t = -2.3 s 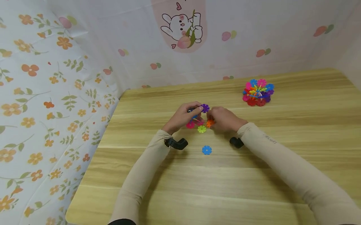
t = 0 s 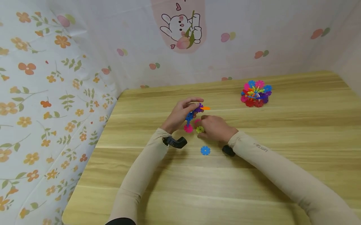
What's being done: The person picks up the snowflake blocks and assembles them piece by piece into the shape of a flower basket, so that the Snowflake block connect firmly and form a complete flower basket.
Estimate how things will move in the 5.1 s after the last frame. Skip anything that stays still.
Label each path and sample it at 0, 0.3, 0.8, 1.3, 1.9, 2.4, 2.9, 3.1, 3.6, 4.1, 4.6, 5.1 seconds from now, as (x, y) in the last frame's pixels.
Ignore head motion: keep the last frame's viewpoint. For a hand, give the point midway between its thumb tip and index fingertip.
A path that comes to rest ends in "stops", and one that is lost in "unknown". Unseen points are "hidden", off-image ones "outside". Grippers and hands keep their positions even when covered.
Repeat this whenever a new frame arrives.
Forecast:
yellow-green snowflake block: (200, 129) (202, 131) (217, 131) (219, 114) (216, 114) (214, 113) (209, 106) (208, 104) (206, 109) (207, 108) (211, 106) (213, 107)
light blue snowflake block: (205, 150) (205, 150) (205, 150) (205, 150) (205, 150) (205, 150) (205, 150) (205, 151) (210, 148) (217, 114) (216, 110) (219, 110)
left hand: (203, 103) (207, 109) (210, 113) (212, 113) (212, 114) (212, 114) (205, 107) (205, 105) (207, 108) (209, 110) (213, 109) (213, 105)
right hand: (199, 133) (203, 134) (218, 132) (222, 114) (220, 116) (217, 114) (210, 139) (207, 151) (211, 147) (219, 116) (219, 112) (221, 112)

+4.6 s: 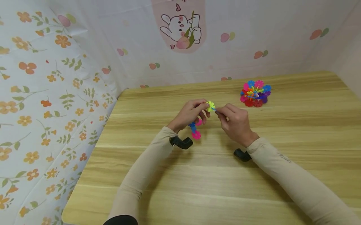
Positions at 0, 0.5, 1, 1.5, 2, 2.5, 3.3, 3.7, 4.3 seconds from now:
curved chain of snowflake blocks: (196, 117) (196, 115) (199, 100) (193, 117) (185, 116) (186, 114) (192, 111) (192, 110) (197, 107)
orange snowflake block: hidden hidden (210, 97) (203, 101) (197, 104) (190, 108) (195, 108) (195, 107) (202, 104)
yellow-green snowflake block: (210, 106) (212, 106) (217, 99) (204, 108) (195, 105) (196, 104) (200, 106) (200, 104) (208, 104)
light blue snowflake block: (215, 110) (219, 110) (222, 105) (210, 111) (203, 108) (204, 107) (208, 109) (208, 107) (214, 108)
pink snowflake block: (200, 122) (200, 122) (200, 122) (200, 122) (200, 122) (201, 122) (215, 111) (216, 109) (218, 111)
left hand: (212, 108) (212, 105) (204, 103) (209, 107) (204, 106) (205, 106) (209, 108) (210, 107) (215, 106)
right hand: (218, 112) (220, 111) (223, 107) (214, 113) (204, 122) (205, 120) (218, 111) (217, 110) (221, 111)

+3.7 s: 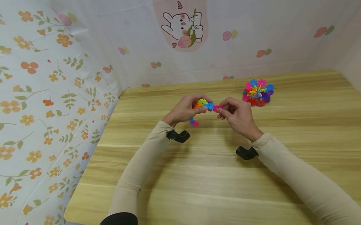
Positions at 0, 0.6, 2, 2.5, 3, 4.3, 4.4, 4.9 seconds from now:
curved chain of snowflake blocks: (194, 109) (199, 107) (207, 93) (209, 95) stops
orange snowflake block: (197, 106) (203, 103) (212, 94) (215, 96) stops
yellow-green snowflake block: (202, 103) (210, 103) (217, 95) (221, 98) stops
light blue snowflake block: (210, 106) (216, 108) (219, 100) (223, 102) hidden hidden hidden hidden
pink snowflake block: (218, 109) (221, 110) (221, 104) (225, 106) (225, 106) hidden hidden hidden
multicolored snowflake block basket body: (258, 92) (258, 92) (258, 92) (258, 92) (258, 92) (231, 106) (224, 110) (213, 115)
left hand: (212, 106) (217, 106) (197, 107) (195, 99) (237, 85) (226, 103) (220, 107) (208, 114)
right hand: (219, 109) (223, 111) (225, 103) (231, 102) (264, 83) (238, 103) (232, 107) (221, 113)

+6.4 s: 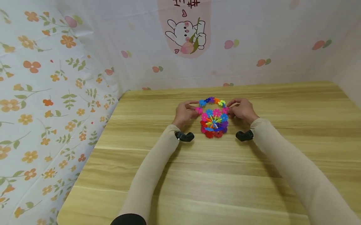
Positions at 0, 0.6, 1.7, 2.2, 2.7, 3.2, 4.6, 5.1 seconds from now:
curved chain of snowflake blocks: (212, 100) (213, 94) (205, 109) (202, 115) (214, 101) (223, 102) (226, 94) (224, 96)
orange snowflake block: (217, 101) (219, 96) (211, 109) (208, 115) (223, 104) (231, 106) (235, 99) (232, 101)
yellow-green snowflake block: (222, 103) (225, 98) (217, 110) (214, 115) (228, 106) (235, 111) (237, 103) (235, 106)
light blue snowflake block: hidden (227, 105) (222, 115) (225, 114) (229, 113) (233, 117) (234, 110) (233, 112)
pink snowflake block: (226, 111) (228, 111) (225, 120) (222, 117) (228, 119) (229, 122) (230, 115) (229, 116)
multicolored snowflake block basket body: (214, 124) (214, 124) (214, 124) (221, 129) (217, 125) (217, 123) (216, 123) (214, 123)
left hand: (201, 108) (203, 113) (215, 124) (229, 131) (229, 132) (227, 130) (223, 131) (225, 125)
right hand: (230, 109) (232, 112) (230, 118) (228, 121) (233, 118) (236, 123) (237, 113) (235, 115)

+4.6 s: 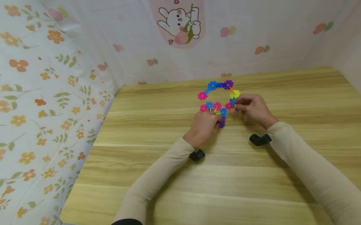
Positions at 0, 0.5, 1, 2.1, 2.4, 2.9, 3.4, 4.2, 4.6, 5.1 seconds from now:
left hand: (221, 123) (224, 117) (223, 118) (202, 104) (202, 100) (200, 102) (201, 103) (209, 102) (223, 104) (229, 108)

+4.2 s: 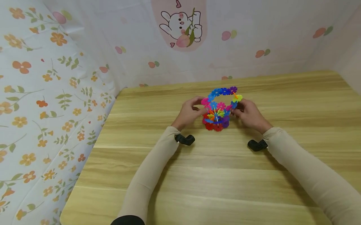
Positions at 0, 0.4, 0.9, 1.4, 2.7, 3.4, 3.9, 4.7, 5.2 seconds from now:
curved chain of snowflake blocks: (226, 91) (228, 88) (227, 91) (231, 82) (219, 101) (216, 100) (215, 101) (217, 101) (218, 101)
orange snowflake block: (236, 96) (236, 92) (235, 95) (240, 88) (228, 102) (226, 100) (224, 101) (227, 101) (228, 102)
yellow-green snowflake block: (238, 99) (238, 96) (238, 98) (242, 93) (232, 101) (231, 101) (230, 102) (233, 100) (234, 102)
light blue snowflake block: (234, 104) (234, 102) (233, 105) (239, 99) (232, 107) stops
pink snowflake block: (228, 108) (229, 106) (229, 108) (234, 105) (233, 111) (233, 109) (234, 109) (236, 108) (237, 109)
left hand: (210, 104) (224, 106) (230, 110) (231, 112) (226, 105) (203, 115) (201, 115) (205, 118) (205, 116)
right hand: (233, 108) (233, 107) (233, 109) (236, 107) (235, 111) (236, 112) (236, 110) (211, 122) (209, 121)

